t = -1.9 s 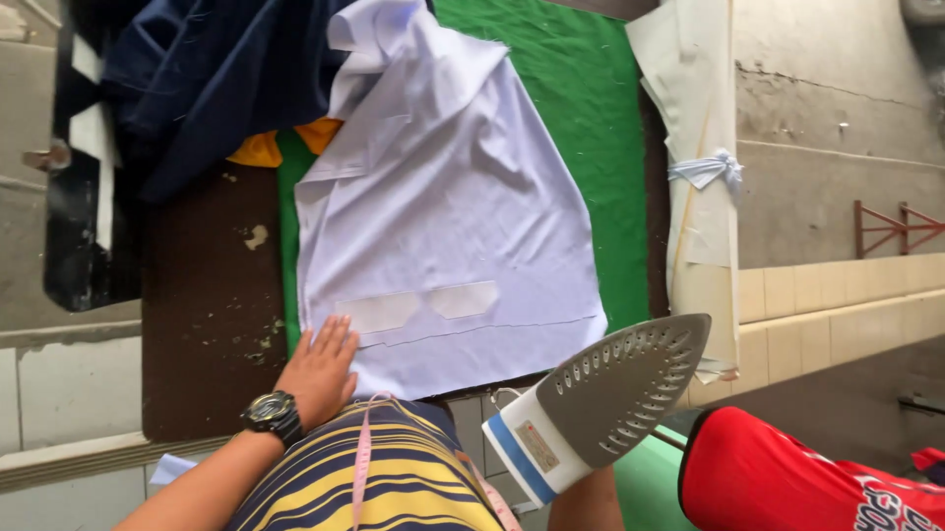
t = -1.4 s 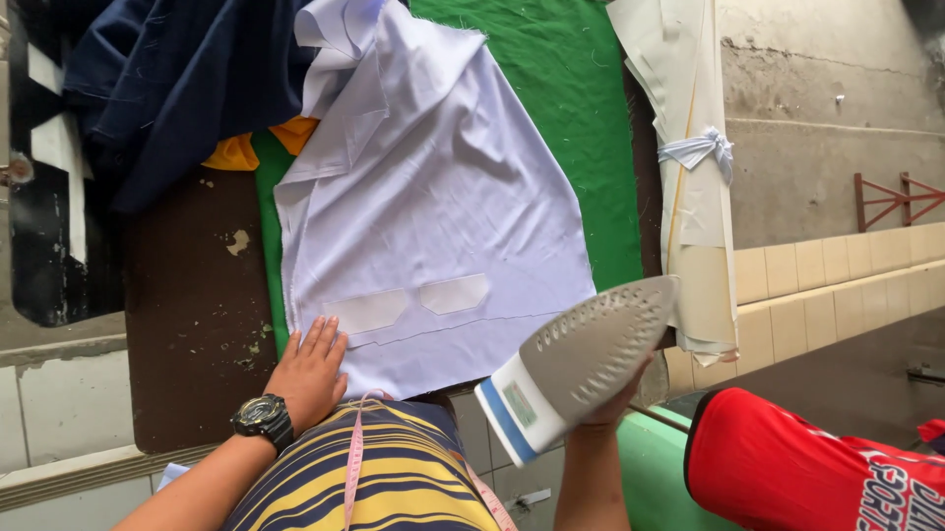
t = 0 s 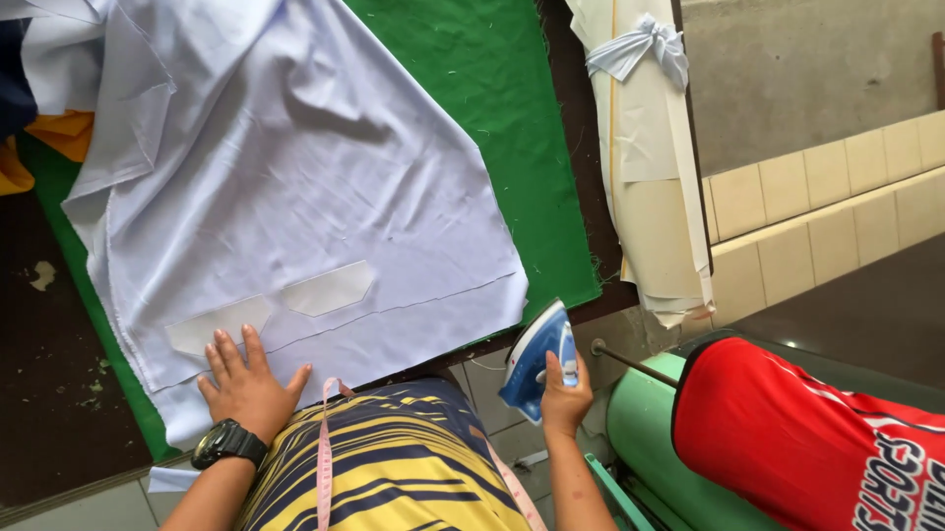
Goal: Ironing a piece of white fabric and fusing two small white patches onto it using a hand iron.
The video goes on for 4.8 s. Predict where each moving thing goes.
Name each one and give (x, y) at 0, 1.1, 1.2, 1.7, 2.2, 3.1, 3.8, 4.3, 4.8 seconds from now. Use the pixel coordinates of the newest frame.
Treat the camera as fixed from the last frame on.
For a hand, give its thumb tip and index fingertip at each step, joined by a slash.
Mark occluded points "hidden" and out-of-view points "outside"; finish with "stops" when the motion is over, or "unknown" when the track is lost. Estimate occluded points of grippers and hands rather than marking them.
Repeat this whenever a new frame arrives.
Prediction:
blue and white clothes iron: (537, 363) (655, 403) (648, 394) (620, 321) (574, 323) (550, 211) (558, 230) (579, 258) (552, 168)
left hand: (309, 366)/(244, 329) (300, 356)/(244, 323) (300, 357)/(245, 325) (303, 359)/(253, 329) (346, 370)/(313, 321) (431, 339)/(430, 286) (502, 341)/(527, 302) stops
right hand: (552, 355)/(569, 351) (681, 380)/(639, 368) (681, 357)/(639, 349) (697, 313)/(656, 317) (574, 296)/(590, 301) (547, 186)/(572, 178) (551, 210)/(576, 205) (603, 238)/(595, 226) (544, 142)/(563, 132)

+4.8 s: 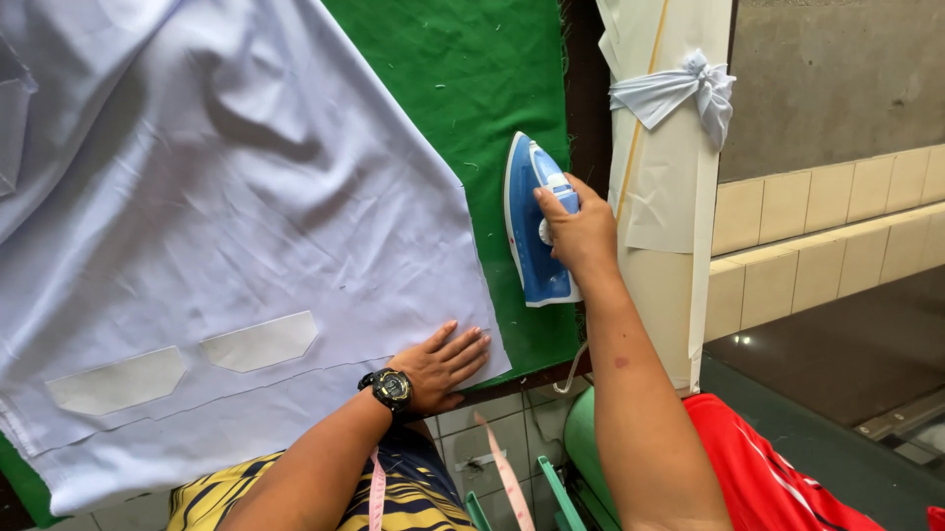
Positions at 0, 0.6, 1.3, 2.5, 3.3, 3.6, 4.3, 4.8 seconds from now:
blue and white clothes iron: (540, 221) (550, 263) (550, 301) (548, 237) (534, 213) (550, 361) (552, 370) (552, 271)
right hand: (535, 193)/(560, 177) (548, 238)/(571, 226) (587, 277)/(578, 260) (590, 214)/(583, 189) (531, 193)/(556, 163) (551, 345)/(572, 317) (555, 359)/(572, 334) (551, 241)/(561, 229)

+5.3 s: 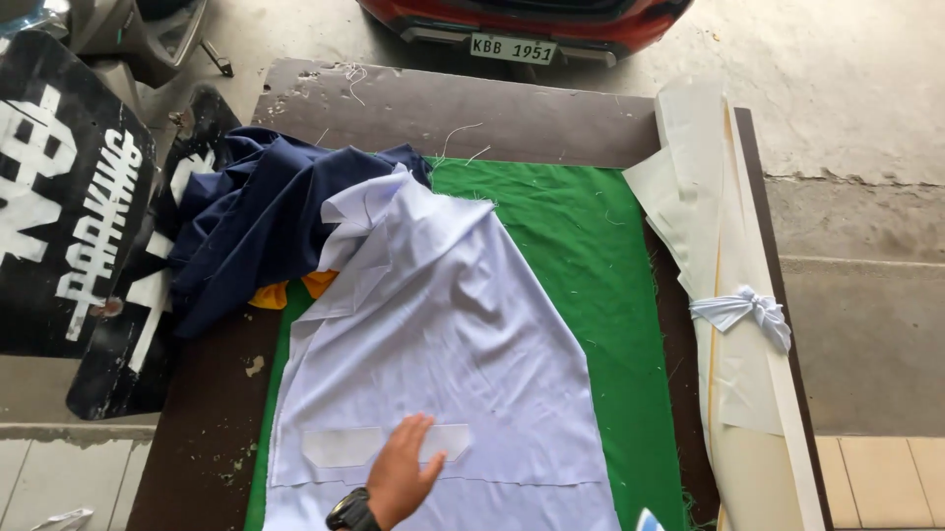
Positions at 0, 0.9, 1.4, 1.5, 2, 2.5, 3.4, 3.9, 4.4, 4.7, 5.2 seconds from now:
blue and white clothes iron: (648, 522) outside (516, 488) (478, 479) (412, 444) (372, 443) (370, 450) (373, 457) (345, 467) (357, 464) (363, 457)
left hand: (443, 454)/(431, 419) (375, 477)/(367, 446) (404, 515)/(402, 458) (396, 511)/(392, 453) (345, 506)/(331, 456) (306, 480)/(273, 448) (285, 470)/(245, 453) stops
right hand: (646, 491)/(659, 473) (737, 499)/(690, 508) (507, 489)/(528, 452) (473, 485)/(490, 445) (386, 469)/(392, 433) (342, 472)/(341, 435) (348, 483)/(343, 444) (354, 490)/(349, 450) (326, 455)/(333, 442) (355, 459)/(348, 444) (354, 491)/(353, 444)

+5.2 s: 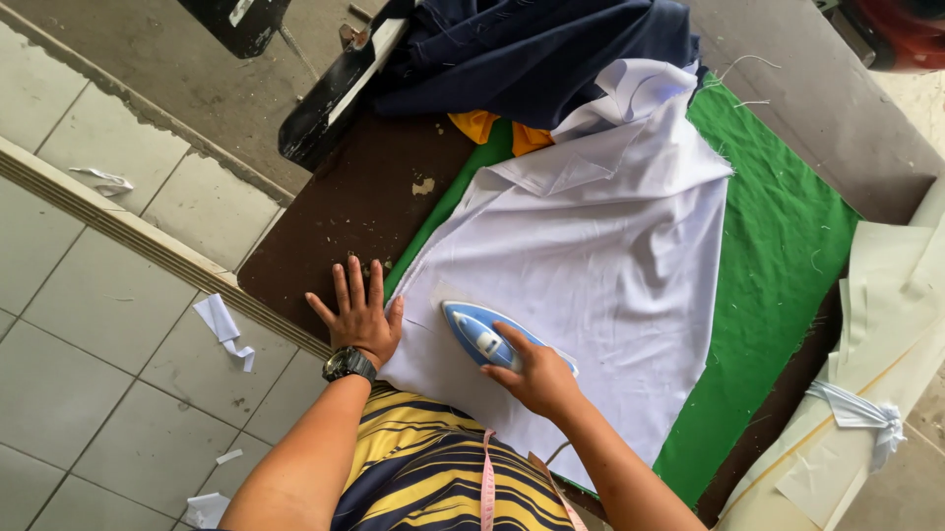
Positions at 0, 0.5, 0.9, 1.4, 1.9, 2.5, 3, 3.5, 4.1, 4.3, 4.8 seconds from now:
blue and white clothes iron: (505, 344) (494, 337) (491, 340) (493, 342) (487, 342) (489, 325) (482, 317) (497, 324) (560, 372) (566, 377) (550, 370)
left hand: (398, 299)/(376, 262) (398, 299)/(375, 262) (398, 298)/(375, 261) (399, 298)/(376, 263) (398, 299)/(376, 262) (398, 297)/(376, 261) (398, 299)/(377, 261) (442, 325)/(427, 281) (475, 341)/(474, 296) (475, 340)/(473, 295) (469, 327)/(458, 283)
right hand: (488, 370)/(495, 325) (472, 361)/(479, 314) (473, 367)/(480, 320) (478, 369)/(485, 322) (469, 368)/(478, 322) (477, 342)/(494, 302) (470, 335)/(489, 296) (486, 343)/(503, 305) (556, 391)/(573, 355) (563, 397)/(579, 361) (544, 387)/(566, 354)

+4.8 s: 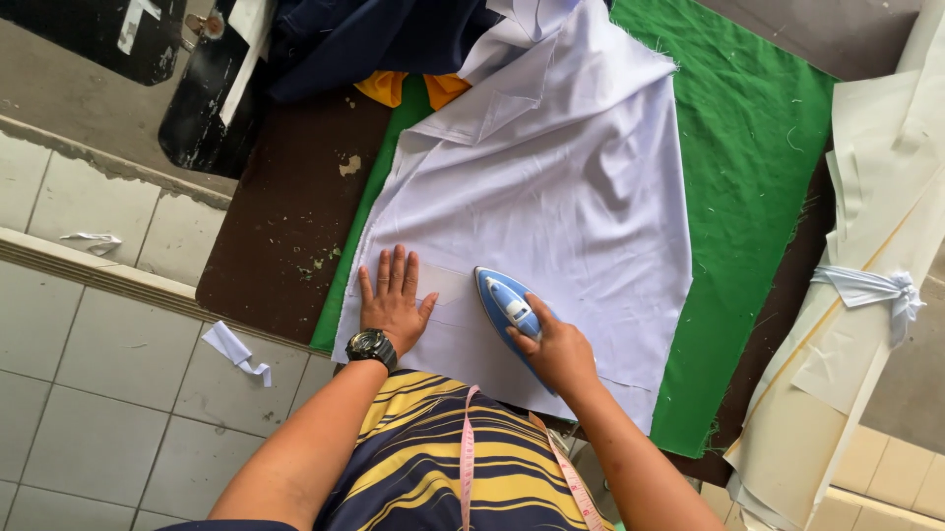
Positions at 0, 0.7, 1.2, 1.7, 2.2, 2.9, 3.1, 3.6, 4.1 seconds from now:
blue and white clothes iron: (517, 317) (525, 371) (404, 305) (392, 303) (393, 307) (390, 314) (392, 277) (393, 301) (390, 297)
left hand: (436, 295)/(414, 254) (390, 297)/(387, 251) (365, 289)/(378, 244) (362, 289)/(377, 244) stops
right hand: (512, 335)/(531, 298) (523, 375)/(547, 344) (395, 298)/(434, 282) (384, 298)/(425, 283) (419, 294)/(423, 278) (366, 311)/(417, 284) (381, 262)/(425, 245) (382, 291)/(425, 272) (379, 287)/(422, 270)

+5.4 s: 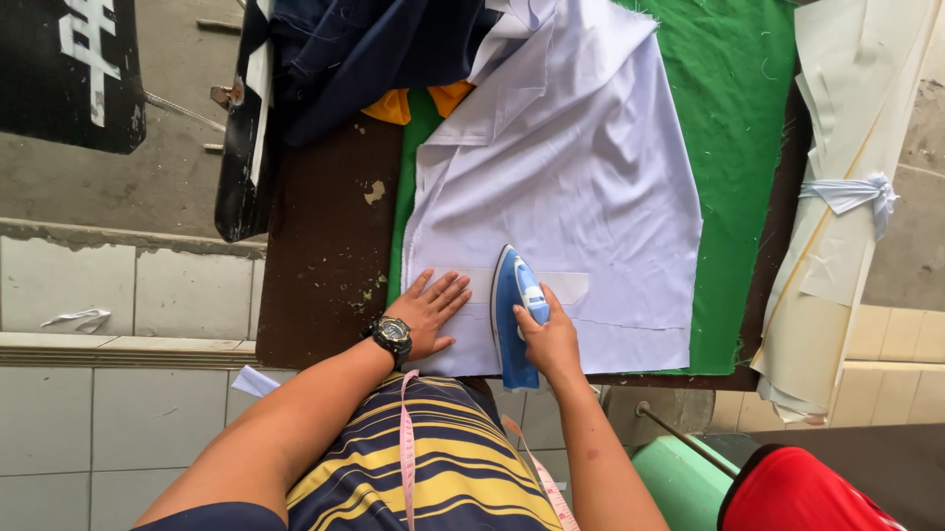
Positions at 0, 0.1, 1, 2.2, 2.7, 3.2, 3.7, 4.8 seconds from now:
blue and white clothes iron: (518, 316) (520, 322) (540, 293) (546, 317) (551, 323) (582, 319) (619, 333) (613, 337)
left hand: (451, 342)/(470, 292) (451, 342)/(470, 292) (464, 346)/(482, 301) (470, 335)/(481, 302) (456, 322)/(461, 291) stops
right hand: (513, 306)/(542, 285) (515, 314)/(544, 293) (534, 279)/(561, 264) (573, 299)/(567, 282) (582, 307)/(576, 290) (621, 302)/(615, 287) (672, 316)/(654, 300) (659, 328)/(650, 306)

